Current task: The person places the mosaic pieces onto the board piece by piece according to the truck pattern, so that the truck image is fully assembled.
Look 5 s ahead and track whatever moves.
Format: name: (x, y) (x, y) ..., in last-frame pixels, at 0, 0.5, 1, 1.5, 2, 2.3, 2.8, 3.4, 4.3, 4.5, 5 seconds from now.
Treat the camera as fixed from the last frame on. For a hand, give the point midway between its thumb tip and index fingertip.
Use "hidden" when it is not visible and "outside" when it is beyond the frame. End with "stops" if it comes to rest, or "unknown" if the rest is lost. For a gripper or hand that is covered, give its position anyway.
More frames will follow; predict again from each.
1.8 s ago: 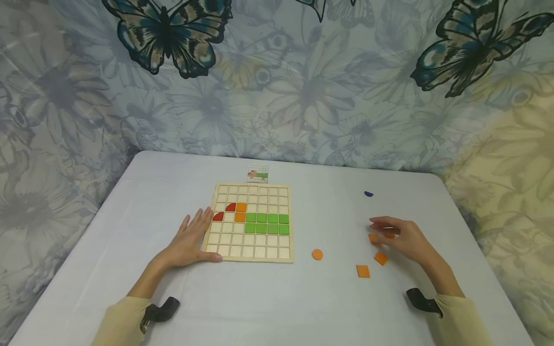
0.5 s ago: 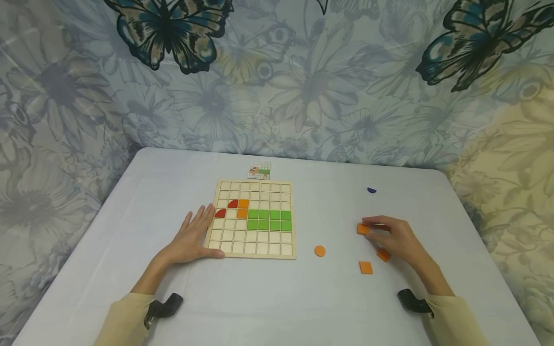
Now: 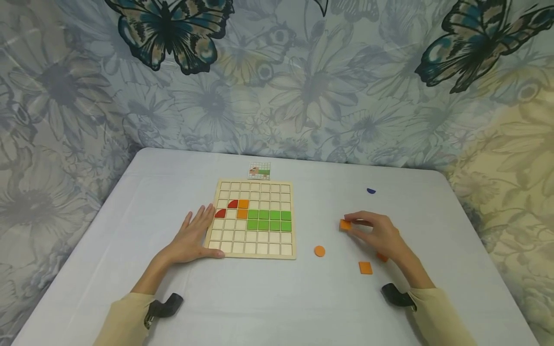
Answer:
orange square tile: (345, 225) (323, 222) (303, 221) (278, 218) (263, 220) (256, 221) (246, 223) (241, 225) stops
right hand: (355, 227) (332, 224) (311, 223) (286, 219) (269, 222) (262, 224) (252, 224) (247, 225) (263, 227) (275, 227) (309, 233)

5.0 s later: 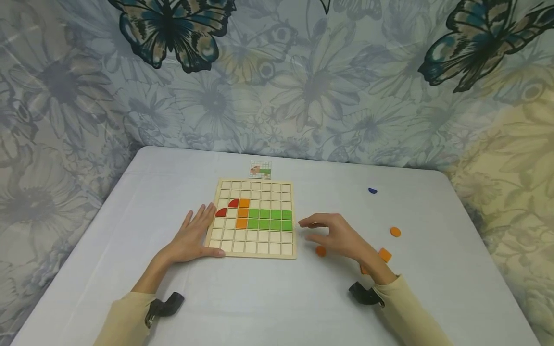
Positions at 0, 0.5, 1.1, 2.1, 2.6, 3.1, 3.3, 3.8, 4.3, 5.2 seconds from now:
orange square tile: (364, 269) (364, 269) (364, 269) (367, 263) (351, 252) (328, 244) (322, 242) (310, 231) (295, 226) (265, 220)
right hand: (310, 233) (344, 244) (368, 259) (375, 264) (359, 253) (336, 246) (330, 245) (318, 233) (301, 228) (271, 223)

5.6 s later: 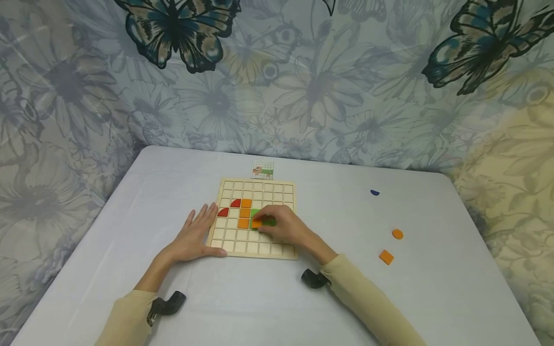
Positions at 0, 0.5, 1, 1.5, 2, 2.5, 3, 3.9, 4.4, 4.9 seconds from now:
orange square tile: (256, 223) (244, 224) (237, 222) (232, 223) stops
right hand: (262, 226) (249, 226) (242, 225) (237, 225) (237, 224) (247, 224) (267, 225) (327, 220) (353, 222) (377, 234)

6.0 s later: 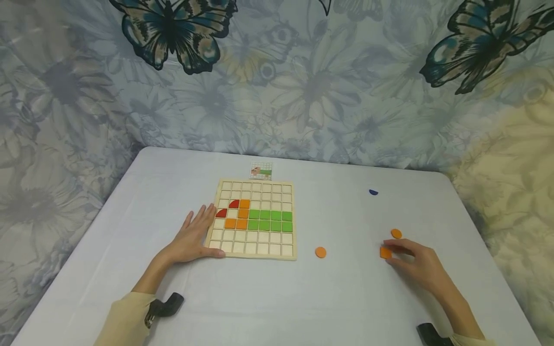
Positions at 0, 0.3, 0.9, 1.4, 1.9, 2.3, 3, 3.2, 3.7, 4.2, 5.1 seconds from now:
orange square tile: (385, 253) (384, 252) (368, 245) (343, 237) (330, 227) (316, 222) (297, 220) (292, 219) (272, 221) (256, 222) (226, 225)
right hand: (396, 254) (393, 255) (377, 248) (353, 238) (339, 228) (323, 222) (304, 221) (298, 221) (278, 223) (262, 225) (232, 227)

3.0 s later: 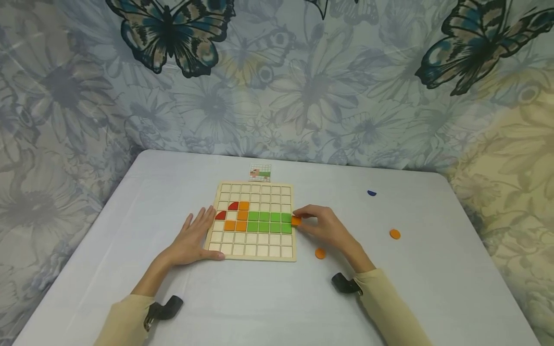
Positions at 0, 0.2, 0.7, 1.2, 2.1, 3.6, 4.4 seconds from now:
orange square tile: (296, 221) (291, 220) (271, 222) (255, 224) (225, 227) (220, 225) (220, 225)
right hand: (303, 222) (296, 222) (277, 224) (260, 226) (231, 228) (234, 218) (292, 199)

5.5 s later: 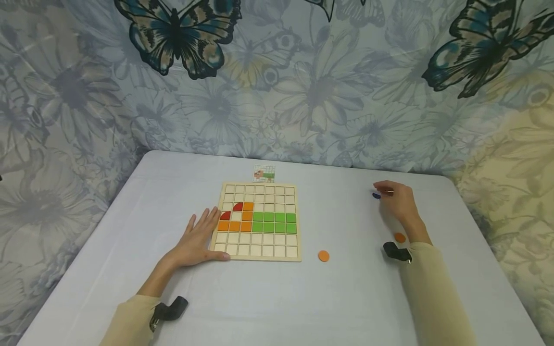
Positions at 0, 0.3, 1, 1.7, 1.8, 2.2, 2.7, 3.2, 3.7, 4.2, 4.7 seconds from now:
blue semicircle tile: (377, 196) (377, 196) (368, 196) (363, 198) (362, 199) (361, 198) (356, 199) (354, 198) (341, 197) (322, 197) (305, 201)
right hand: (388, 190) (393, 191) (378, 196) (373, 195) (373, 196) (370, 197) (366, 197) (362, 197) (348, 196) (330, 196) (311, 201)

